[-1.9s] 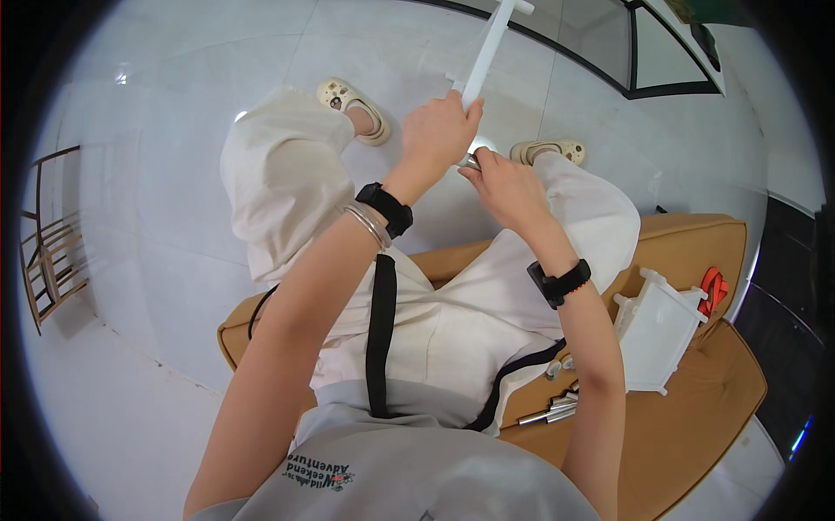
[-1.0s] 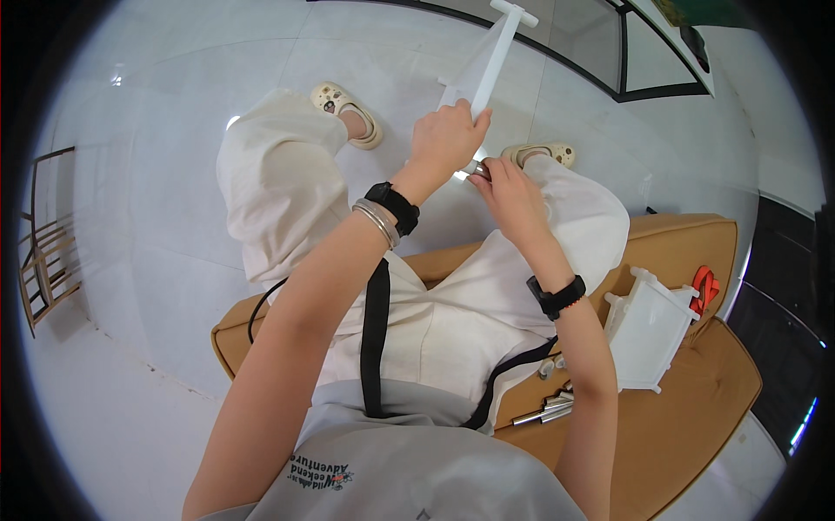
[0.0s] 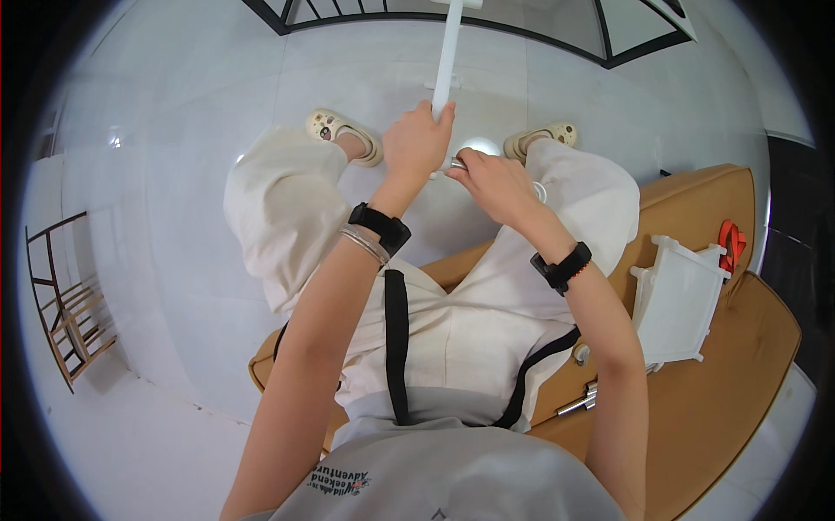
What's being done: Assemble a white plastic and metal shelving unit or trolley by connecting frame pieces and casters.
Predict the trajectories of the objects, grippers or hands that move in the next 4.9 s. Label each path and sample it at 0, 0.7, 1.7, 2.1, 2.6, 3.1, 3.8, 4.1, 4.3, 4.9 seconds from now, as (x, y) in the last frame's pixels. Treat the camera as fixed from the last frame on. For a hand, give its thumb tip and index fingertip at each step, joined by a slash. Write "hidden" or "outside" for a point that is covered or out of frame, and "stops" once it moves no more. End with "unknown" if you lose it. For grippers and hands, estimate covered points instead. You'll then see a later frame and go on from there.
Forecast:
white plastic shelf tray: (444, 86) (444, 86) (425, 95) (442, 102) (441, 101) (378, 125) (369, 134) stops
metal leg with fitted caster: (489, 172) (488, 173) (475, 166) (472, 162) (472, 163) (396, 192) (383, 212) stops
short metal tube: hidden hidden (610, 327) (610, 327) (607, 326) (599, 323) (604, 309) (590, 308) (554, 337) (481, 256)
left hand: (451, 106)/(429, 123) (455, 105)/(429, 124) (435, 103)/(409, 108) (436, 126)/(402, 123) (431, 137)/(402, 133) (355, 167)/(334, 168) (395, 168)/(390, 131) (509, 307)/(551, 278) (524, 329)/(562, 306) (456, 258)/(476, 242)
right hand: (451, 172)/(470, 169) (451, 177)/(469, 167) (632, 250)/(637, 245) (616, 356)/(620, 357) (596, 334)/(609, 325) (589, 329)/(602, 324) (596, 314)/(610, 301) (576, 314)/(592, 301) (532, 340)/(551, 320) (566, 352)/(581, 351)

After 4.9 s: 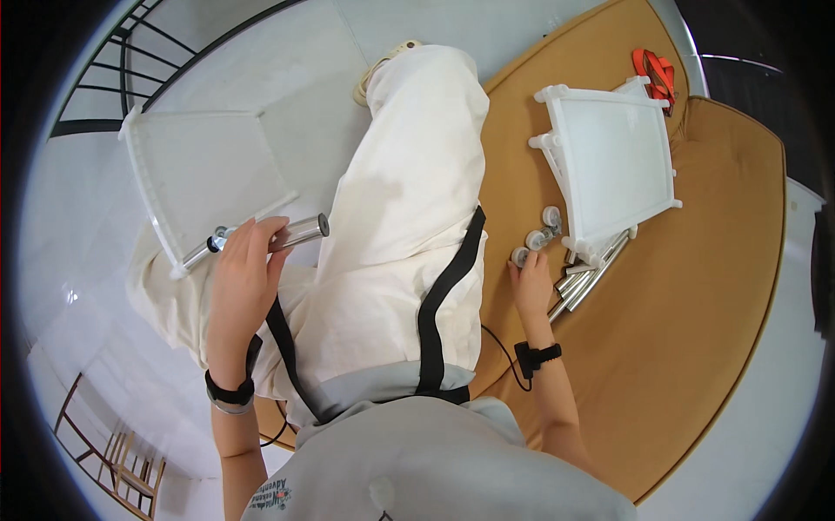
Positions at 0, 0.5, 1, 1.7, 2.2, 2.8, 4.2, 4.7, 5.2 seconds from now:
short metal tube: (295, 233) (272, 244) (264, 248) (265, 254) (286, 260) (292, 267) (310, 299) (304, 308) (304, 311)
white swivel caster wheel: (521, 258) (501, 248) (503, 246) (519, 200) (365, 241) (362, 253) (375, 281) (370, 292) (371, 296)
left hand: (280, 247)/(284, 222) (263, 261)/(260, 237) (258, 262)/(253, 240) (277, 265)/(259, 238) (305, 268)/(291, 244) (322, 278)/(309, 240) (335, 305)/(323, 283) (333, 313)/(330, 287) (336, 319)/(334, 291)
right hand: (512, 262)/(529, 254) (506, 261)/(505, 240) (493, 243)/(507, 247) (511, 195)/(516, 168) (351, 267)/(333, 217) (348, 280)/(329, 234) (362, 310)/(347, 272) (358, 315)/(341, 283) (357, 318)/(345, 289)

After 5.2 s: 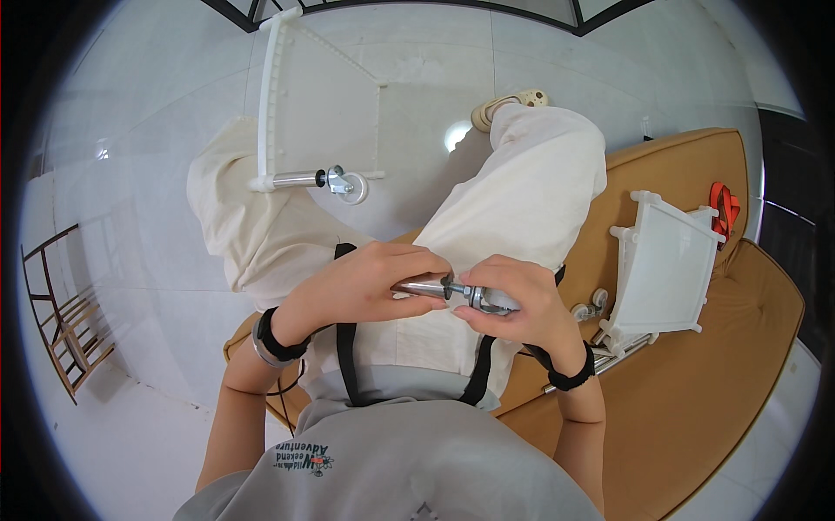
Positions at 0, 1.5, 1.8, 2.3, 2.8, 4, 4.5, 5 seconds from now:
short metal tube: (420, 284) (426, 282) (425, 293) (422, 294) (424, 306) (415, 314) (416, 323) (415, 327)
white swivel caster wheel: (489, 298) (501, 301) (499, 311) (488, 314) (492, 322) (479, 331) (476, 345) (471, 345)
left hand: (435, 304)/(444, 280) (442, 303)/(449, 279) (444, 316)/(452, 293) (444, 309)/(458, 291) (445, 330)/(464, 299) (428, 296)/(425, 308) (431, 337)/(431, 335) (430, 352)/(441, 329)
right hand: (456, 312)/(466, 282) (469, 324)/(466, 282) (464, 326)/(468, 295) (459, 314)/(473, 299) (467, 314)/(477, 306) (453, 329)/(465, 315) (450, 343)/(464, 326) (456, 342)/(464, 330)

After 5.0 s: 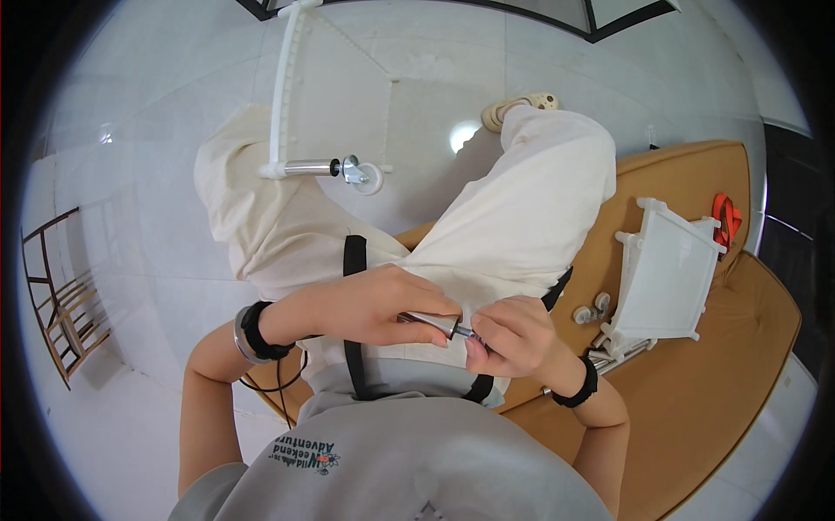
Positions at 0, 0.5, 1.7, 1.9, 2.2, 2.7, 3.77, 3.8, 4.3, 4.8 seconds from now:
short metal tube: (428, 320) (435, 296) (419, 322) (418, 334) (423, 337) (420, 319) (420, 371) (420, 370) (422, 301) (415, 316)
white swivel caster wheel: (483, 340) (490, 306) (472, 344) (476, 351) (486, 347) (486, 328) (479, 381) (479, 379) (474, 309) (478, 339)
left hand: (443, 346)/(453, 323) (448, 320)/(455, 283) (435, 344)/(423, 334) (431, 359)/(433, 342) (433, 362)/(446, 330) (439, 309)/(446, 297) (426, 394)/(446, 363) (425, 395)/(447, 361) (428, 317)/(442, 285) (431, 284)/(435, 306)
right hand: (467, 336)/(476, 325) (471, 290)/(481, 298) (454, 342)/(467, 329) (458, 350)/(466, 336) (465, 342)/(470, 332) (458, 321)/(470, 317) (457, 379)/(466, 364) (457, 379)/(466, 364) (455, 283)/(467, 297) (450, 338)/(467, 322)

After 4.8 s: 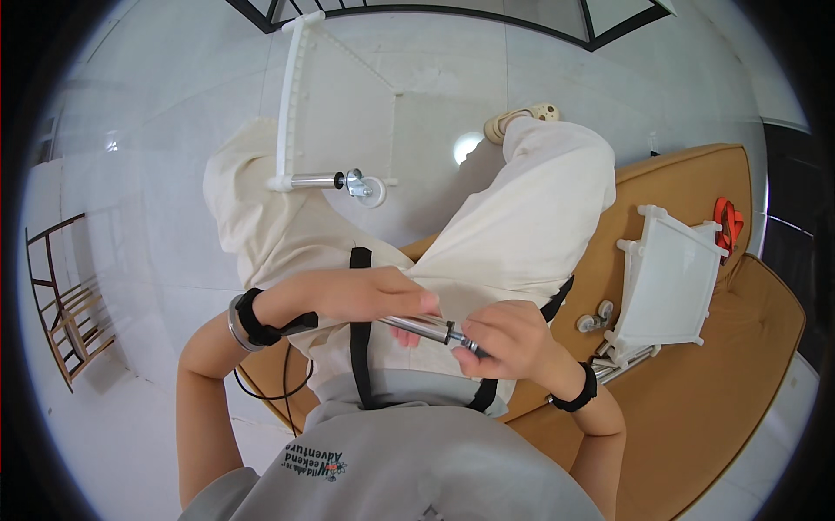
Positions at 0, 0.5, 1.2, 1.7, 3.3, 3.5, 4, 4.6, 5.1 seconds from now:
short metal tube: (419, 326) (421, 350) (430, 311) (425, 339) (430, 322) (432, 335) (435, 346) (453, 301) (438, 341)
white swivel caster wheel: (480, 348) (478, 369) (485, 320) (481, 361) (484, 341) (486, 352) (490, 359) (513, 309) (493, 361)
left hand: (434, 294)/(439, 316) (438, 375)/(425, 361) (441, 333)/(432, 294) (436, 320)/(413, 332) (451, 311)/(432, 339) (441, 341)/(423, 355) (444, 373)/(452, 352) (458, 321)/(467, 281) (455, 341)/(435, 356)
right hand: (453, 347)/(469, 331) (459, 369)/(470, 358) (462, 309)/(474, 311) (456, 364)/(474, 353) (458, 333)/(480, 325) (457, 352)/(481, 341) (468, 354)/(482, 347) (488, 298)/(498, 296) (464, 357)/(484, 351)

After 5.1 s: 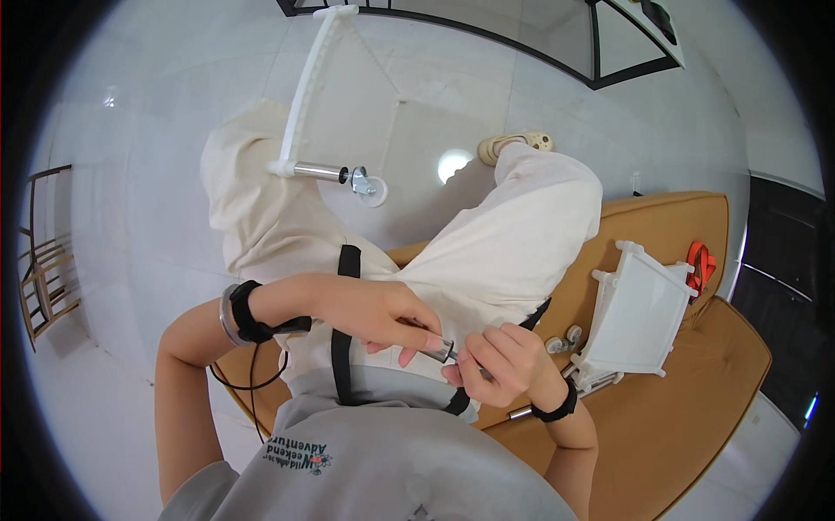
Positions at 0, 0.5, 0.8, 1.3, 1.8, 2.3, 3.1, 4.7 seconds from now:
short metal tube: (424, 343) (426, 345) (431, 344) (431, 322) (418, 342) (445, 315) (413, 338) hidden
white swivel caster wheel: (476, 366) (478, 368) (483, 360) (477, 351) (473, 368) (487, 327) (463, 355) hidden
left hand: (442, 343)/(418, 358) (430, 374)/(435, 352) (432, 375)/(444, 341) (435, 307)/(429, 293) (417, 357)/(421, 351) (431, 339)/(456, 305) (432, 334)/(415, 348) (436, 270)/(429, 234)
right hand: (448, 361)/(469, 356) (460, 361)/(471, 350) (460, 348)/(473, 344) (453, 337)/(473, 330) (448, 360)/(466, 357) (476, 306)/(481, 315) (439, 353)/(463, 349) (441, 269)/(434, 240)

